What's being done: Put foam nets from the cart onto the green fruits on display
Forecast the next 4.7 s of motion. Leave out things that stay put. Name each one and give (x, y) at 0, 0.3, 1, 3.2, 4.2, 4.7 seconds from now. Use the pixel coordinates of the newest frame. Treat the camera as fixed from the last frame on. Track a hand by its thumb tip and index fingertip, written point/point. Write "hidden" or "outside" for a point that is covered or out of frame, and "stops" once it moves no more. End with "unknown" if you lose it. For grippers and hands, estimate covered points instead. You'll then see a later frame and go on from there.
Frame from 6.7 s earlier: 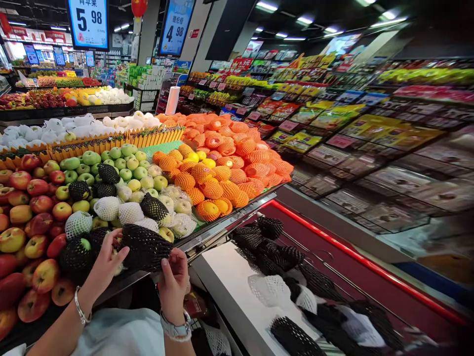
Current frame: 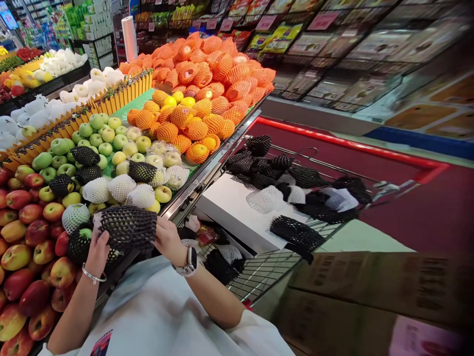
black foam net: (127, 227) (126, 231) (120, 239) (92, 204) stops
right hand: (145, 230)/(138, 232) (134, 242)/(124, 232) (115, 250)/(115, 227) unknown

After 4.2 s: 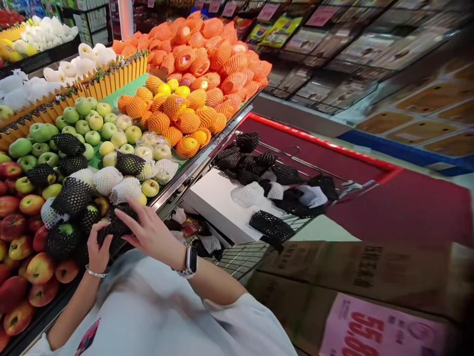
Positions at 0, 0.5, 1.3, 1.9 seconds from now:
black foam net: (118, 223) (113, 227) (102, 212) (122, 216)
left hand: (110, 231)/(109, 226) (104, 250)/(99, 231) (104, 231)/(95, 223) (129, 235)/(119, 224)
right hand: (123, 232)/(116, 210) (121, 228)/(111, 216) (122, 249)/(117, 234) (147, 227)/(142, 210)

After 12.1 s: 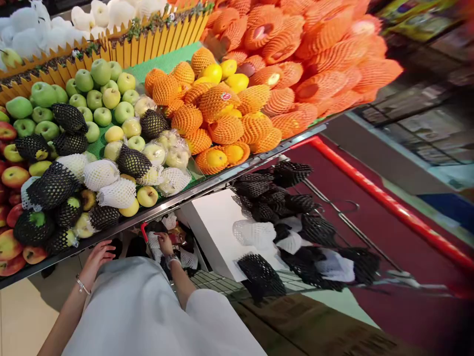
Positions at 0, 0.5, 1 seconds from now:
left hand: (108, 246)/(110, 242) (113, 261)/(111, 253) (122, 244)/(125, 237)

